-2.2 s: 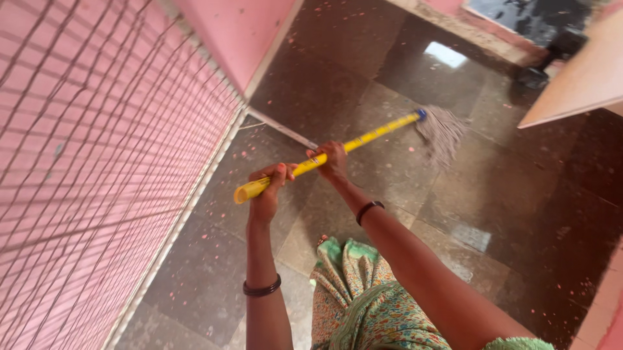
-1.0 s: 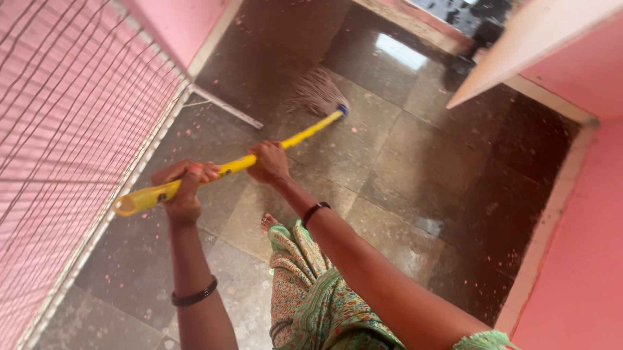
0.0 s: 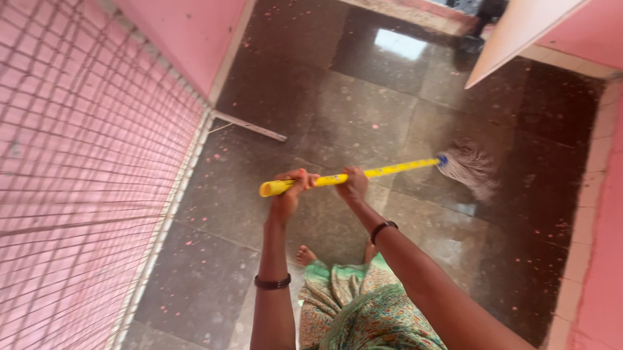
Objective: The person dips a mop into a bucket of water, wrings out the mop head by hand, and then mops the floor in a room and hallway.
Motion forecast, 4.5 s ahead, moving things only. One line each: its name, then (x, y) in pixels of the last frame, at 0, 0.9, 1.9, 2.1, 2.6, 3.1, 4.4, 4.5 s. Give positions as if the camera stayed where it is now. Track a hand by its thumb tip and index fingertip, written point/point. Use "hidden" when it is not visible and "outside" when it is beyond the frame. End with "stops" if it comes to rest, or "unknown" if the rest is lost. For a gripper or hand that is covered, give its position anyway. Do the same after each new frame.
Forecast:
yellow-handled string mop: (380, 172) (203, 171) (414, 219) (465, 232) (414, 251) (263, 262) (538, 299) (554, 306)
left hand: (305, 174)/(306, 188) (189, 238)/(191, 240) (354, 231)/(354, 240) (412, 233)/(412, 241) (352, 268)/(354, 274) outside (492, 323)/(490, 323) (526, 331)/(518, 329)
right hand: (338, 178)/(343, 178) (207, 205)/(204, 201) (358, 212)/(360, 213) (408, 220)/(413, 223) (362, 237)/(372, 240) (233, 267)/(241, 261) (478, 283)/(483, 280) (492, 287)/(501, 288)

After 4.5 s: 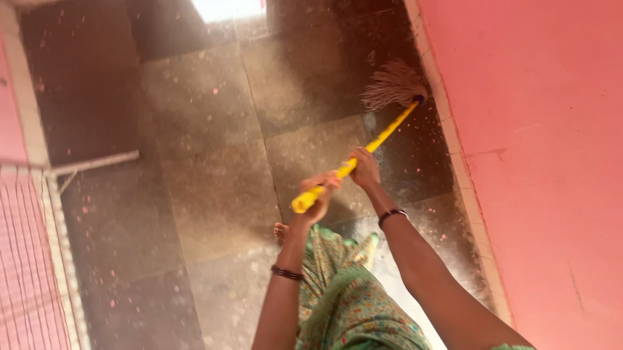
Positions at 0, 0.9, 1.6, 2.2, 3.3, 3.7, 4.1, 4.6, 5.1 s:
yellow-handled string mop: (372, 147) (159, 112) (138, 89) (209, 56) (275, 3) outside outside (354, 55) (348, 53)
left hand: (333, 182)/(337, 184) (130, 178)/(134, 182) (102, 145)/(119, 155) (181, 106)/(185, 111) (263, 46)/(266, 56) outside outside (279, 34)/(278, 52) outside/(270, 6)
right hand: (343, 164)/(349, 160) (167, 153)/(172, 147) (153, 140)/(151, 140) (209, 103)/(212, 99) (269, 52)/(273, 46) (325, 17)/(325, 15) (331, 16)/(332, 13) (317, 71)/(315, 70) (311, 59)/(314, 64)

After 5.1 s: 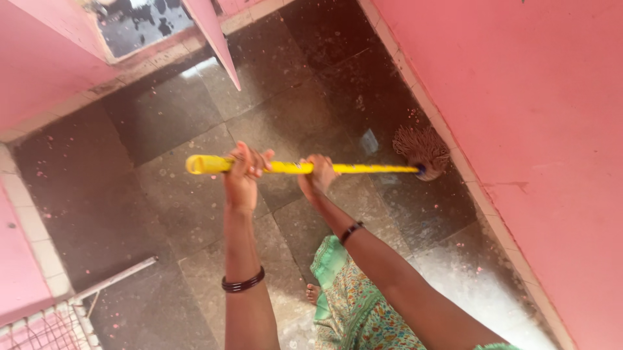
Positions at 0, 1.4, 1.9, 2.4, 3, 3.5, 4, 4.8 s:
yellow-handled string mop: (340, 168) (293, 145) (355, 227) (249, 249) (270, 321) (414, 293) outside outside
left hand: (242, 147)/(250, 170) (256, 201)/(261, 205) (289, 251)/(292, 265) outside outside outside outside outside
right hand: (302, 163)/(307, 168) (277, 171)/(280, 167) (324, 227)/(328, 229) (224, 261)/(232, 261) (240, 337)/(232, 335) (374, 289)/(374, 289) (325, 347)/(327, 347) outside

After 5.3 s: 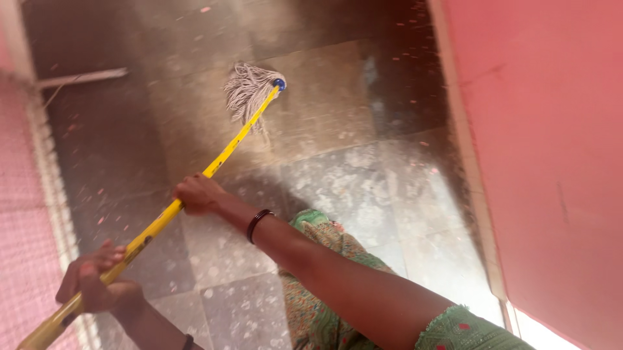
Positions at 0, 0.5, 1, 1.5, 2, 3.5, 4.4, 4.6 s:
yellow-handled string mop: (209, 171) (381, 130) (338, 182) (158, 262) (89, 336) (231, 215) outside (174, 315)
left hand: (88, 268)/(108, 272) (323, 153)/(329, 159) (259, 217)/(261, 230) outside outside (189, 327)/(187, 329) outside outside
right hand: (188, 203)/(184, 205) (341, 147)/(341, 141) (298, 191)/(305, 190) (155, 280)/(156, 278) outside (233, 206)/(237, 204) (127, 324)/(137, 320) (190, 289)/(193, 286)

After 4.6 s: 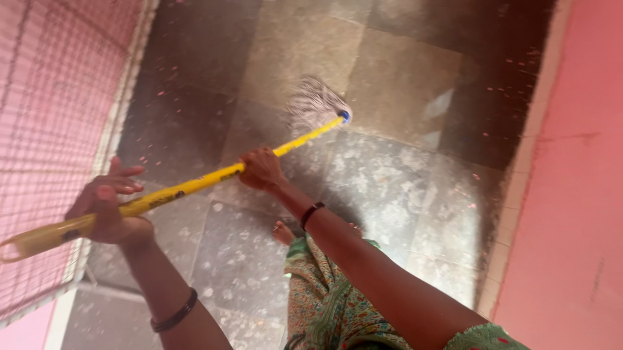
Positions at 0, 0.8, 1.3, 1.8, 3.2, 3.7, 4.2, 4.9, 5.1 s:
yellow-handled string mop: (237, 168) (444, 167) (305, 85) (166, 84) (305, 74) (125, 10) (86, 26) (165, 100) (261, 98)
left hand: (99, 188)/(124, 192) (399, 163)/(397, 173) (242, 109)/(237, 126) (150, 151)/(145, 166) (231, 77)/(232, 74) outside/(8, 35) (63, 73)/(53, 81) (72, 108)/(99, 119) (152, 116)/(168, 130)
right hand: (240, 168)/(243, 167) (403, 160)/(411, 166) (288, 96)/(292, 99) (178, 123)/(186, 122) (290, 94)/(293, 95) (140, 63)/(138, 58) (130, 84)/(131, 78) (188, 118)/(188, 114) (247, 124)/(246, 121)

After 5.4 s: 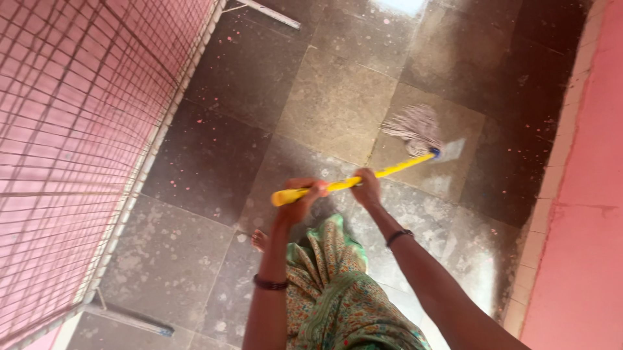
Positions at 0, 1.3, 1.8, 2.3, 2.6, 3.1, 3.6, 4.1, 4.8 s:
yellow-handled string mop: (378, 175) (134, 137) (184, 210) (343, 205) (356, 206) (232, 147) (119, 163) (175, 207) (422, 231)
left hand: (321, 186)/(326, 185) (80, 205)/(89, 215) (95, 272)/(119, 277) (270, 230)/(274, 227) (300, 221)/(301, 222) (151, 197)/(153, 192) (65, 243)/(73, 246) (14, 310)/(47, 303) (374, 239)/(379, 242)
right hand: (350, 179)/(356, 175) (137, 175)/(153, 171) (193, 207)/(193, 204) (313, 201)/(317, 203) (328, 201)/(335, 202) (219, 159)/(228, 161) (124, 193)/(132, 189) (156, 232)/(157, 228) (382, 220)/(387, 223)

